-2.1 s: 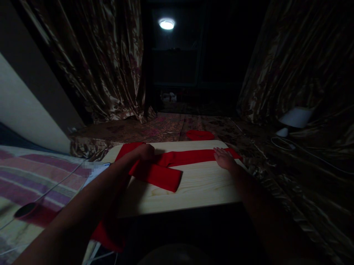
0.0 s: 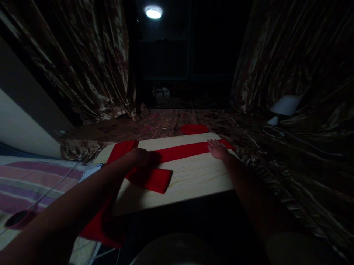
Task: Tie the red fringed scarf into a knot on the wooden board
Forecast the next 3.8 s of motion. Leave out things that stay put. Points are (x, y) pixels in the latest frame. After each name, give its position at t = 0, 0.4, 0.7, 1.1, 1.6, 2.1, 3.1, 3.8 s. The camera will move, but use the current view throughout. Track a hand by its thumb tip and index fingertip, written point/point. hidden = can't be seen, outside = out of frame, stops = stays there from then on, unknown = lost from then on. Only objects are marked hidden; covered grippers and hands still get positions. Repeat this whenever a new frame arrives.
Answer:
red fringed scarf: (169, 154) (163, 155) (162, 156) (151, 159) (161, 152) (168, 150) stops
right hand: (209, 146)/(208, 141) (186, 153)/(185, 154) (160, 182)/(165, 173) (153, 154)/(156, 147) (164, 131)/(166, 124) (185, 123)/(185, 117) (190, 166)/(188, 160) (178, 157)/(174, 151)

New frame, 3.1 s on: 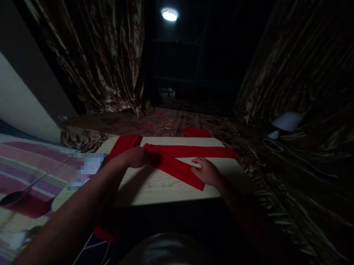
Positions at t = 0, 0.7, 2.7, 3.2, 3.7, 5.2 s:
red fringed scarf: (171, 151) (173, 152) (169, 147) (169, 147) (165, 147) (169, 148)
left hand: (152, 159)/(147, 162) (167, 158)/(168, 150) unknown
right hand: (193, 167)/(191, 162) (182, 158)/(178, 152) (179, 155)/(180, 146) unknown

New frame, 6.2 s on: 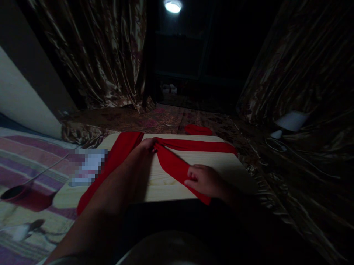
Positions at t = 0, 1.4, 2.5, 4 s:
right hand: (189, 186)/(191, 181) (194, 191)/(188, 185) (192, 151)/(189, 149) (207, 148)/(205, 147)

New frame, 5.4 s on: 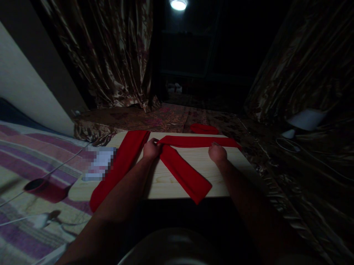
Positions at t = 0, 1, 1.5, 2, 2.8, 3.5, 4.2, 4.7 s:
left hand: (161, 144)/(159, 142) (161, 142)/(160, 136) (172, 149)/(172, 140) (173, 150)/(172, 141) unknown
right hand: (212, 147)/(211, 145) (211, 147)/(210, 145) (211, 147)/(211, 145) (211, 147)/(212, 143) (205, 148)/(207, 142) (205, 148)/(207, 142) (196, 147)/(195, 142) (193, 143)/(190, 144)

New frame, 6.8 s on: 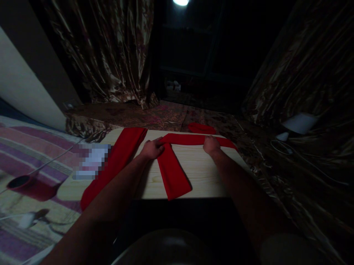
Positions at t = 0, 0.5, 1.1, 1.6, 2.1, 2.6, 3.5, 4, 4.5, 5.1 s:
right hand: (208, 142)/(207, 140) (189, 147)/(192, 139) (172, 201)/(167, 184) (191, 182)/(186, 182) (195, 184)/(196, 178) (171, 164)/(173, 150) (171, 160)/(170, 150) (221, 152)/(216, 147) unknown

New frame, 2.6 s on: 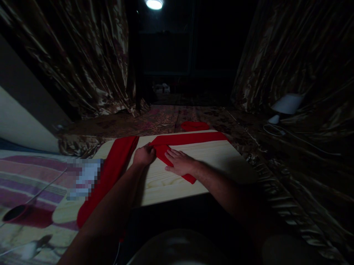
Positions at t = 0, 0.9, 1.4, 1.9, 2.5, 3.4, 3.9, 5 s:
red fringed scarf: (169, 140) (171, 141) (172, 140) (172, 140) (174, 140) (182, 131) (182, 132) (183, 138)
left hand: (154, 149)/(154, 147) (160, 151)/(160, 141) (160, 152)/(160, 144) (160, 152)/(159, 145) (161, 152)/(160, 144) (187, 142)/(183, 139) (184, 132)/(182, 134) (192, 141)/(194, 150)
right hand: (165, 167)/(165, 153) (163, 164)/(163, 154) (214, 146)/(209, 142) unknown

